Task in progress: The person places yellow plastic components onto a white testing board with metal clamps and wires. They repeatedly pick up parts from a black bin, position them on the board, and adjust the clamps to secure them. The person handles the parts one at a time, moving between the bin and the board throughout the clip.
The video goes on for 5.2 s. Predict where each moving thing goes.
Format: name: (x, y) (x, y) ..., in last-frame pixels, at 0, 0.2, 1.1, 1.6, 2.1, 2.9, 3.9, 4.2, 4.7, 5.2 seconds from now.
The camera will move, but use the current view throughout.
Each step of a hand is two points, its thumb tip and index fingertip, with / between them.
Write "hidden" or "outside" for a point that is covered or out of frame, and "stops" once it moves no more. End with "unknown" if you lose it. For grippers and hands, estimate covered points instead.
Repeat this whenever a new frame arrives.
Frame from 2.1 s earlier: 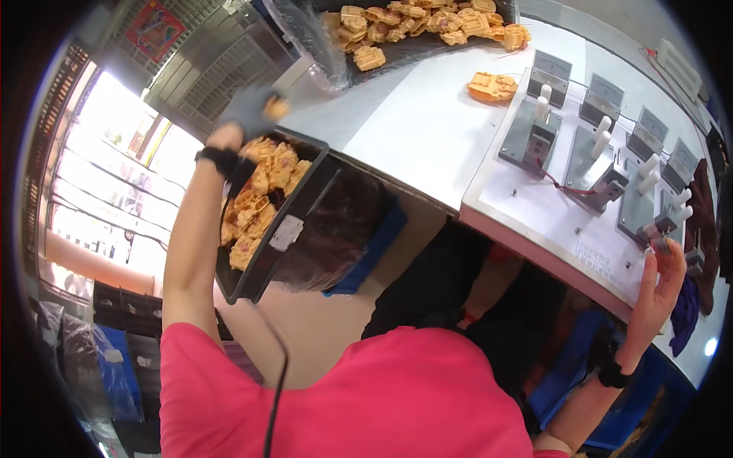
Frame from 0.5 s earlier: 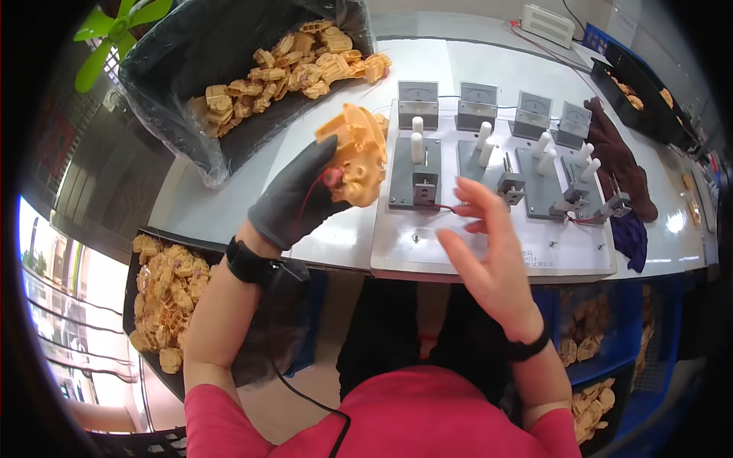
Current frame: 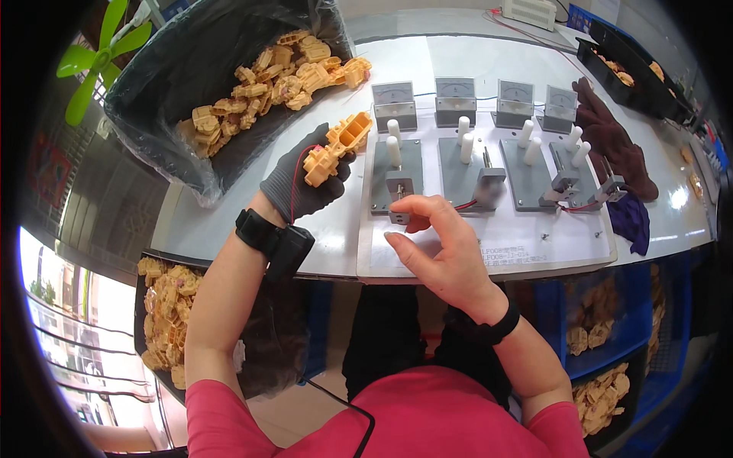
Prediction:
yellow plastic gearbox with red wire: (337, 148) (342, 138) (356, 135) (385, 149) (409, 161) (389, 147) stops
yellow plastic gearbox with red wire: (337, 138) (337, 138) (337, 138) (337, 138) (337, 138) (337, 138) (308, 176) (311, 185) stops
left hand: (319, 123)/(344, 139) (324, 118)/(348, 132) (357, 136)/(359, 133) (406, 120)/(404, 94) (435, 141)/(428, 137) (288, 156)/(273, 136) (317, 195)/(293, 170) (321, 204)/(297, 166) (392, 260)/(373, 212) (392, 260)/(373, 213)
right hand: (393, 241)/(397, 210) (390, 244)/(396, 211) (388, 244)/(392, 211) (425, 226)/(423, 192) (427, 223)/(426, 189) (405, 241)/(407, 230) (410, 238)/(412, 235) (411, 239)/(411, 233) (391, 152)/(402, 135) (383, 137)/(400, 121)

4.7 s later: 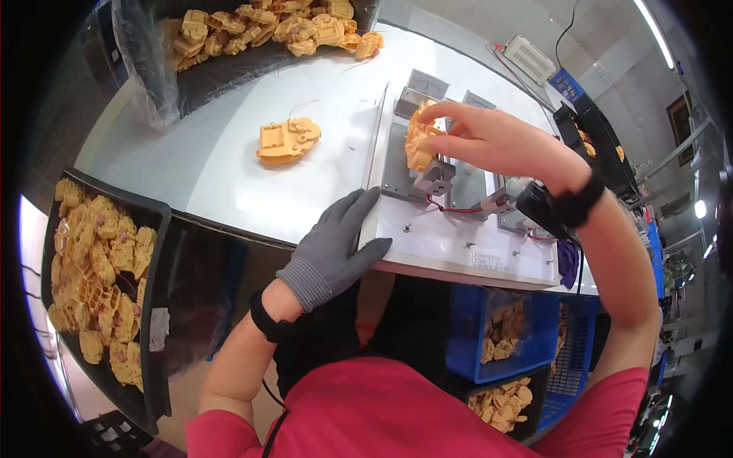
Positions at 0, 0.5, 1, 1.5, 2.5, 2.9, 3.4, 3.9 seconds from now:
yellow plastic gearbox with red wire: (287, 140) (287, 140) (296, 143) (276, 149) (442, 250) (422, 154) (420, 125) (500, 140)
left hand: (385, 244)/(367, 189) (384, 245)/(366, 191) (298, 169)/(296, 120) (275, 148)/(277, 129) (448, 247)/(449, 187) (398, 116)/(432, 130) (406, 94)/(427, 105) (523, 149)/(503, 108)
right hand: (434, 142)/(435, 128) (432, 124)/(437, 114) (542, 242)/(540, 243) (505, 278)/(502, 272) (507, 239)/(511, 206) (486, 218)/(491, 197) (484, 221)/(493, 197) (487, 225)/(488, 212)

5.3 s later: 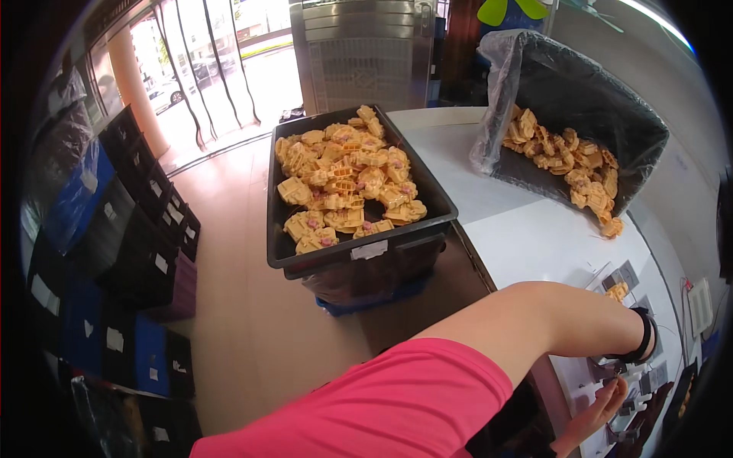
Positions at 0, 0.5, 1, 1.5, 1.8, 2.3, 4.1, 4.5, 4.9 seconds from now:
yellow plastic gearbox with red wire: hidden hidden hidden hidden hidden hidden (526, 238) (526, 238) (528, 278)
black bin with plastic liner: (570, 126) (570, 126) (570, 126) (570, 126) (570, 126) (581, 131) (565, 144) (595, 168) (595, 168)
handful of yellow plastic gearboxes: hidden (616, 206) (594, 193) (585, 216) (580, 220) (580, 220) hidden hidden hidden
left hand: (621, 361)/(626, 359) (608, 227)/(611, 204) (583, 205)/(589, 174) (574, 224)/(587, 197) (538, 187)/(542, 159) (500, 143)/(477, 126) (522, 192)/(482, 158) (473, 283)/(475, 259) (498, 311)/(501, 307)
right hand: (613, 386)/(616, 378) (603, 391)/(623, 382) (583, 415)/(603, 406) (586, 416)/(604, 407) (593, 414)/(610, 404) (684, 336)/(699, 316) (604, 69)/(608, 60) (602, 276)/(602, 221) (503, 307)/(511, 289)

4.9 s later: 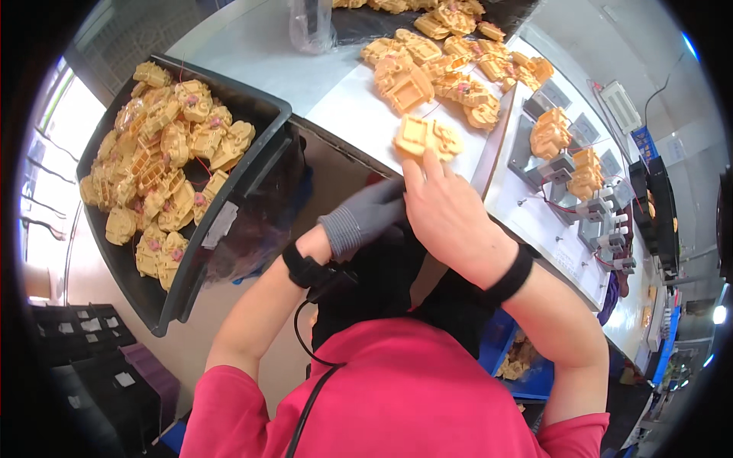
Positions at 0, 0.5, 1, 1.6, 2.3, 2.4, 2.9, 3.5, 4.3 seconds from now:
yellow plastic gearbox with red wire: hidden hidden (367, 46) (354, 57) (554, 241) (575, 254) (597, 270) (632, 199) (628, 169)
yellow plastic gearbox with red wire: (427, 139) (445, 130) (455, 92) stops
left hand: (415, 203)/(413, 188) (431, 157)/(437, 110) (410, 121)/(413, 84) (352, 75)/(338, 42) (527, 253)/(514, 205) (555, 263)/(551, 211) (590, 234)/(580, 236) (628, 170)/(619, 184) (619, 164)/(624, 149)
right hand: (418, 196)/(417, 170) (489, 287)/(488, 254) (524, 299)/(525, 278) (517, 299)/(515, 288) (541, 283)/(544, 237) (556, 283)/(561, 248) (602, 291)/(604, 264) (602, 250)/(608, 239) (594, 255)/(601, 250)

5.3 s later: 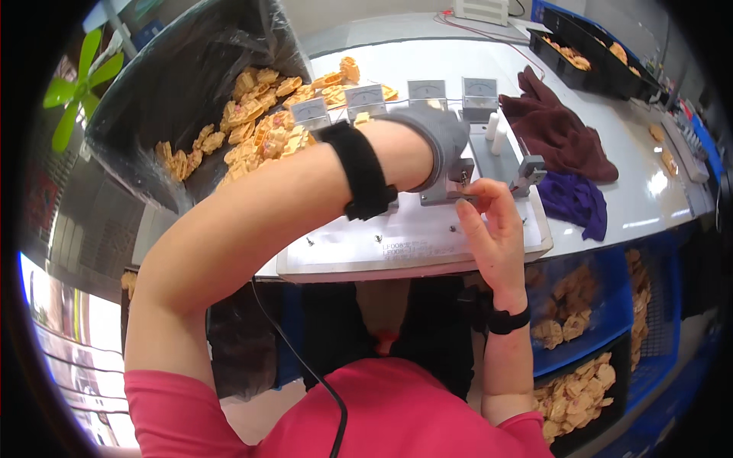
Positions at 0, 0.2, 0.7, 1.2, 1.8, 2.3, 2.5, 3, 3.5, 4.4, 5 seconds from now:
yellow plastic gearbox with red wire: (435, 146) (447, 156) (437, 140) stops
yellow plastic gearbox with red wire: (262, 180) (262, 180) (262, 180) (273, 175) (246, 205) (248, 212) stops
left hand: (430, 160)/(449, 137) (428, 171)/(465, 121) (239, 207)/(231, 179) (282, 206)/(275, 175) (266, 244)/(255, 212) (317, 242)/(302, 204) (317, 248)/(304, 212) (319, 250)/(306, 216) (318, 249)/(311, 240) (324, 248)/(319, 240) (326, 249)/(321, 242)
right hand: (456, 208)/(465, 191) (472, 194)/(480, 177) (482, 201)/(485, 196) (493, 203)/(488, 205) (497, 201)/(492, 204) (479, 219)/(478, 209) (468, 235)/(467, 225) (470, 235)/(471, 226) (472, 232)/(474, 225) (404, 240)/(403, 231) (427, 224)/(424, 216)

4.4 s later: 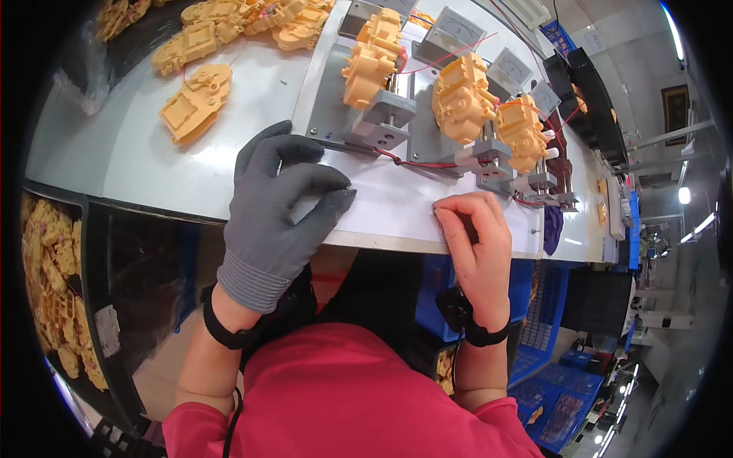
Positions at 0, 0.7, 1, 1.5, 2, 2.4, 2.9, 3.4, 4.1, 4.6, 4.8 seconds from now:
left hand: (339, 199)/(332, 185) (345, 204)/(341, 191) (349, 203)/(346, 188) (341, 206)/(341, 193) (291, 203)/(296, 187) (293, 203)/(295, 184) (322, 219)/(330, 200) (334, 210)/(338, 193) (353, 195)/(341, 89) (341, 142)/(335, 67) (357, 131)/(355, 64)
right hand: (442, 217)/(445, 206) (478, 210)/(478, 201) (430, 233)/(459, 195) (373, 188)/(409, 131) (354, 189)/(390, 122) (368, 182)/(395, 149) (366, 203)/(403, 159) (354, 181)/(407, 100) (384, 121)/(422, 69) (385, 105)/(412, 62) (388, 95)/(412, 59)

